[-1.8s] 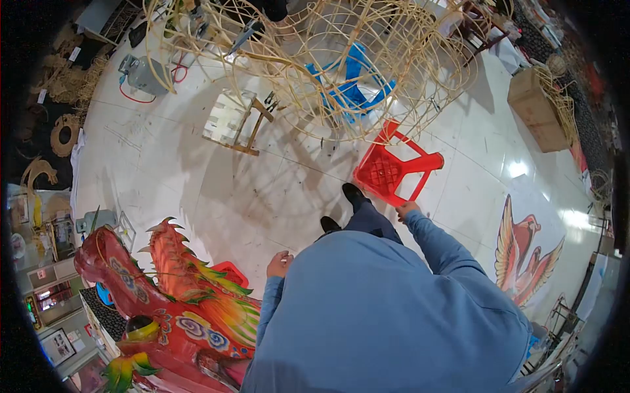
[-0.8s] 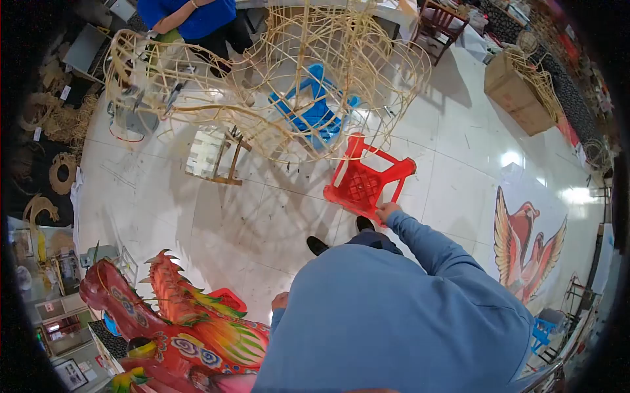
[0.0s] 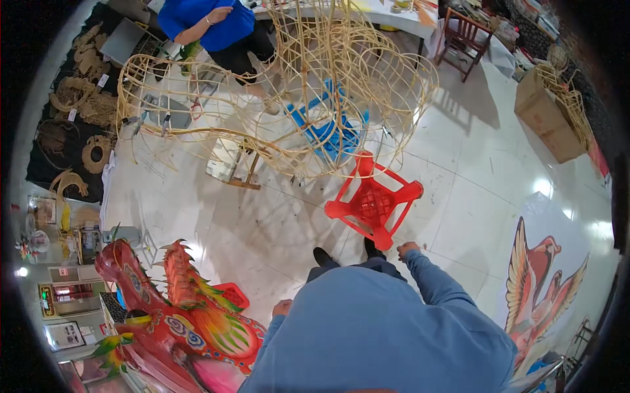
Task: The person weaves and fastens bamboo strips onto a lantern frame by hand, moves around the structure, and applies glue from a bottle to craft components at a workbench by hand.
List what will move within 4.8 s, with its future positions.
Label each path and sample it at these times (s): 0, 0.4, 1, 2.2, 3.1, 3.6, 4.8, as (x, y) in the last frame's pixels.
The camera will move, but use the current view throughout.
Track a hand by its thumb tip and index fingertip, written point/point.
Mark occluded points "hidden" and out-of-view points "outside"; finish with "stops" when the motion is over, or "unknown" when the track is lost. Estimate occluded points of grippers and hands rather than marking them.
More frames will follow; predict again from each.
right hand: (399, 250)/(401, 254) (406, 247)/(407, 252) (397, 238)/(399, 243) (378, 243)/(383, 245) (382, 245)/(387, 250) stops

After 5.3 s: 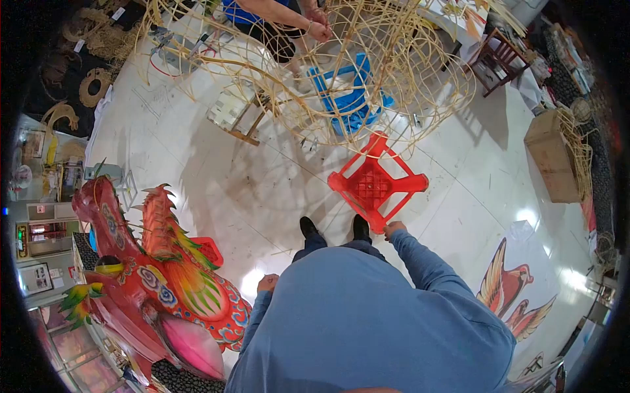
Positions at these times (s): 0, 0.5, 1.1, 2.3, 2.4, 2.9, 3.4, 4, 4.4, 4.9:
right hand: (385, 227)/(386, 232) (386, 229)/(387, 234) (386, 229)/(387, 233) (363, 122)/(374, 107) (364, 121)/(374, 106) (365, 121)/(376, 105) (370, 145)/(377, 134) (379, 226)/(384, 226) (386, 170)/(389, 174) (376, 107)/(374, 111)

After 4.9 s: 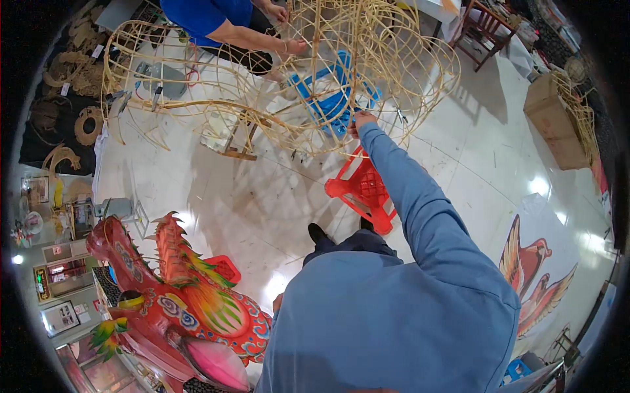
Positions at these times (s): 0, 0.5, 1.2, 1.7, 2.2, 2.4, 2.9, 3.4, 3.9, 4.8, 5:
right hand: (355, 111)/(355, 116) (356, 114)/(354, 120) (380, 180)/(384, 180) (395, 215)/(397, 217) (392, 212)/(395, 215) (393, 216)/(395, 219) (394, 215)/(396, 219) (394, 216)/(396, 221) (385, 206)/(388, 207) (303, 342)/(306, 337) (298, 352)/(300, 347)

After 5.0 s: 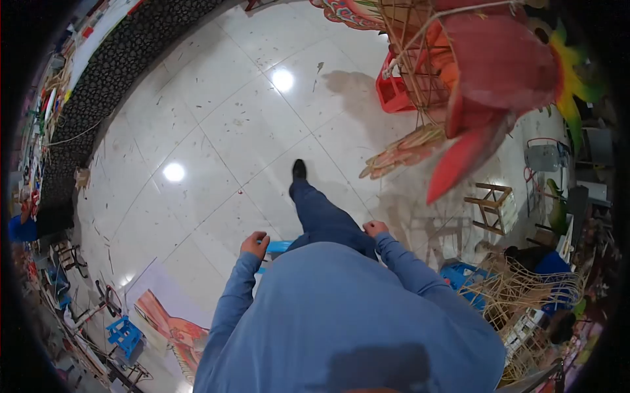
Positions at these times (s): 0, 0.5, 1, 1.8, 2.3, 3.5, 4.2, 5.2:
left hand: (268, 238)/(265, 235) (213, 194)/(215, 196) (194, 185)/(194, 187) (163, 153)/(165, 155) (165, 155)/(167, 158) (160, 151)/(161, 152) (179, 131)/(179, 131) (163, 158)/(166, 161)
right hand: (365, 227)/(366, 227) (352, 209)/(355, 213) (307, 206)/(311, 209) (250, 224)/(255, 227) (247, 225)/(253, 228) (247, 202)/(252, 205) (246, 226)/(249, 232) (248, 185)/(250, 190)

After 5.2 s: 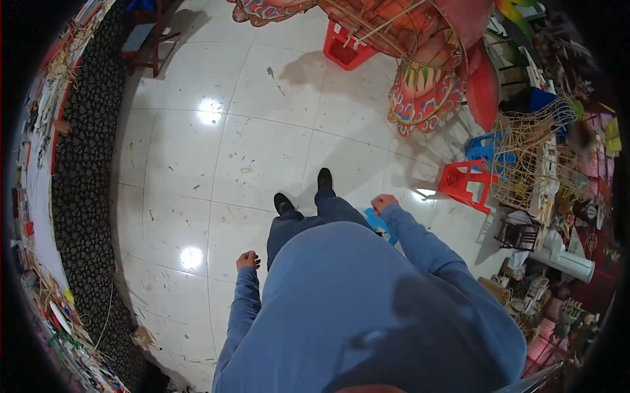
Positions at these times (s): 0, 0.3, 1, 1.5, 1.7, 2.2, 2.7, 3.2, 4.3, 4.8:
left hand: (253, 252)/(254, 252) (246, 246)/(247, 247) (242, 246)/(239, 246) (235, 211)/(238, 216) (243, 212)/(239, 216) (278, 200)/(273, 204) (475, 175)/(471, 174) (507, 167)/(503, 167) (534, 166)/(532, 165) (528, 172)/(526, 173)
right hand: (372, 202)/(374, 205) (363, 203)/(363, 206) (366, 205)/(366, 207) (368, 227)/(368, 229) (372, 231)/(371, 233) (400, 215)/(398, 217) (450, 218)/(447, 220) (474, 213)/(470, 213) (525, 190)/(523, 190) (526, 177)/(524, 179)

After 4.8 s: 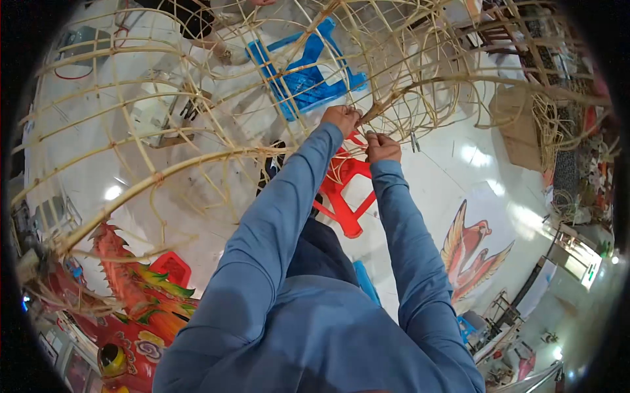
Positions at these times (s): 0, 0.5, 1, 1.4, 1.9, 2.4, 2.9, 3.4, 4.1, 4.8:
thin bamboo strip: (345, 71) (341, 69) (338, 56) (349, 49) (326, 37) (326, 43) (329, 47) (329, 47) (331, 47) (353, 71)
left hand: (358, 111)/(360, 116) (358, 115)/(360, 120) (335, 90)/(332, 98) (299, 15)/(297, 16) outside (301, 11)/(307, 15) (307, 9)/(307, 7) (309, 6)/(301, 3) (292, 0)/outside (335, 110)/(333, 111)

